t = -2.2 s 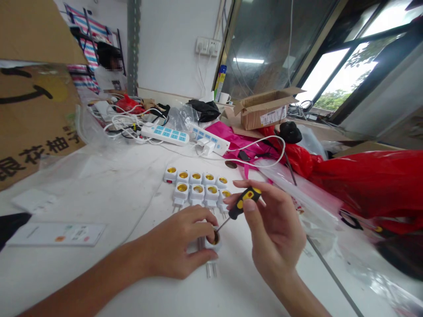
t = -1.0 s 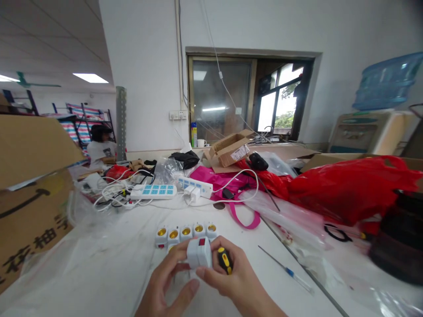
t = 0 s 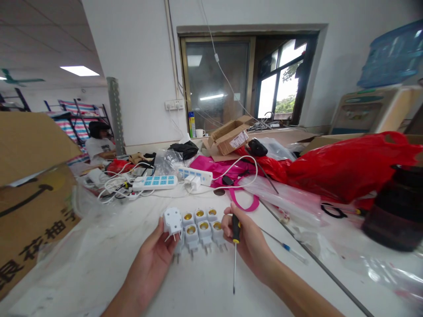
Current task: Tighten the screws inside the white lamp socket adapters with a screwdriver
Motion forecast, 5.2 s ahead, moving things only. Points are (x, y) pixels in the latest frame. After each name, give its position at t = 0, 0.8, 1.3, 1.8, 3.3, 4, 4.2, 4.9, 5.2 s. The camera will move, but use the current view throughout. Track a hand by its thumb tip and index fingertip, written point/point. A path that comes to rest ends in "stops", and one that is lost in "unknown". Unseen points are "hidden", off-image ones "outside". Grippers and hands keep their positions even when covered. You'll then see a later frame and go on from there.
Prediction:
black and yellow screwdriver: (235, 235) (216, 223) (220, 236) (217, 227) (219, 245) (207, 249) (207, 249) (232, 216) (234, 214)
white lamp socket adapter: (173, 221) (162, 226) (161, 226) (163, 231) (197, 274) (200, 282) (199, 282) (191, 260) (162, 242)
left hand: (167, 223)/(169, 217) (159, 224)/(161, 211) (157, 223)/(161, 217) (164, 218)/(162, 223) (221, 273)/(211, 274) (223, 290)/(219, 277) (218, 293)/(219, 274) (206, 256)/(206, 252) (179, 233)/(175, 218)
right hand: (230, 200)/(226, 215) (220, 211)/(216, 214) (220, 213)/(214, 218) (220, 216)/(219, 216) (210, 252)/(209, 234) (205, 262)/(201, 219) (203, 262)/(202, 219) (229, 208)/(236, 197) (231, 204)/(235, 201)

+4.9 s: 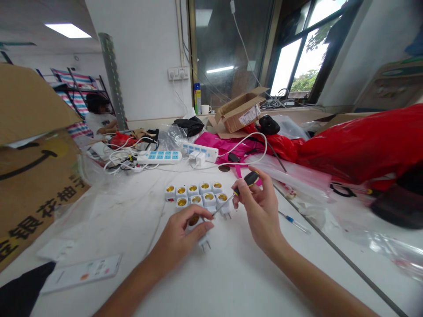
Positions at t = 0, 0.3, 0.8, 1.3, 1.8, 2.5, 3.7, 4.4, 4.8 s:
black and yellow screwdriver: (241, 187) (241, 186) (241, 187) (236, 189) (236, 191) (235, 194) (242, 192) (232, 209) (236, 212)
white lamp socket adapter: (197, 225) (168, 207) (168, 213) stops
white lamp socket adapter: (170, 193) (170, 193) (170, 193) (170, 193) (170, 193) (164, 193) (205, 243) (219, 253) (218, 252)
left hand: (211, 222)/(211, 219) (185, 201)/(181, 188) (183, 209)/(185, 193) (181, 207)/(182, 191) (170, 193)/(171, 189) (163, 193)/(161, 190) (217, 245)/(214, 221) (231, 269)/(226, 247) (231, 267)/(226, 247)
right hand: (238, 179)/(246, 169) (240, 176)/(243, 174) (238, 179)/(239, 172) (235, 179)/(235, 173) (233, 181)/(234, 174) (232, 182)/(233, 176) (238, 179)/(242, 172) (220, 212)/(228, 185) (224, 214)/(236, 189)

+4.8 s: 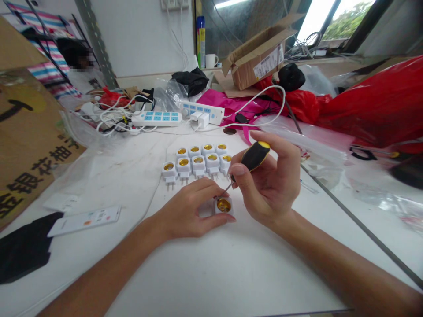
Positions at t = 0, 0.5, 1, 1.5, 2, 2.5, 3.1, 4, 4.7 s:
black and yellow screwdriver: (248, 164) (253, 168) (238, 176) (234, 177) (228, 177) (236, 183) (231, 180) (228, 183) (232, 178)
left hand: (233, 220)/(229, 203) (237, 225)/(230, 200) (235, 226)/(231, 201) (234, 223)/(233, 202) (234, 225)/(239, 197) (232, 224)/(228, 208) stops
right hand: (232, 168)/(252, 135) (241, 176)/(257, 139) (226, 189)/(230, 155) (218, 190)/(220, 161) (223, 183)/(221, 158) (228, 192)/(221, 170) (231, 186)/(228, 159) (234, 185)/(224, 160) (232, 182)/(229, 159)

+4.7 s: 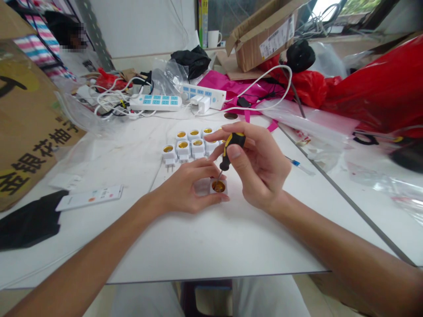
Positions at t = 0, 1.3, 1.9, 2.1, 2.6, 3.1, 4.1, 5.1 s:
right hand: (229, 156)/(226, 131) (218, 160)/(221, 129) (224, 157)/(221, 126) (229, 154)/(224, 123) (211, 163)/(219, 134) (219, 158)/(222, 125) (214, 165)/(219, 143) (218, 157)/(224, 130)

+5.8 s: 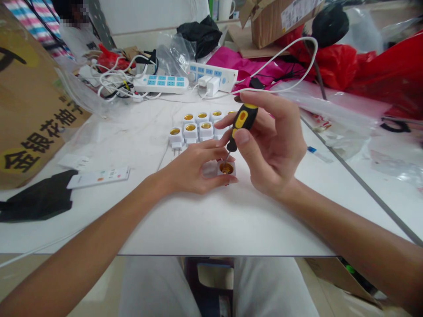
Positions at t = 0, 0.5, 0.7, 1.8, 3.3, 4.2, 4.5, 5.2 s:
right hand: (236, 142)/(241, 99) (235, 140)/(238, 96) (245, 137)/(244, 104) (238, 143)/(236, 105) (245, 130)/(241, 100) (240, 137)/(246, 103) stops

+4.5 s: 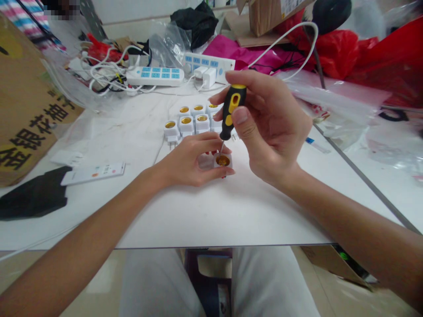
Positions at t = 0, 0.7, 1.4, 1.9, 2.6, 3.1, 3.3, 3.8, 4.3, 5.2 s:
black and yellow screwdriver: (231, 113) (240, 114) (239, 111) (238, 112) (237, 113) (235, 111) (237, 110) (240, 110) (243, 116) (240, 109)
right hand: (237, 119)/(226, 82) (237, 123)/(239, 87) (233, 118)/(233, 80) (231, 121)/(240, 85) (228, 129)/(238, 83) (228, 131)/(236, 86) (229, 120)/(231, 83) (232, 120)/(237, 81) (232, 124)/(236, 93) (232, 118)/(236, 80)

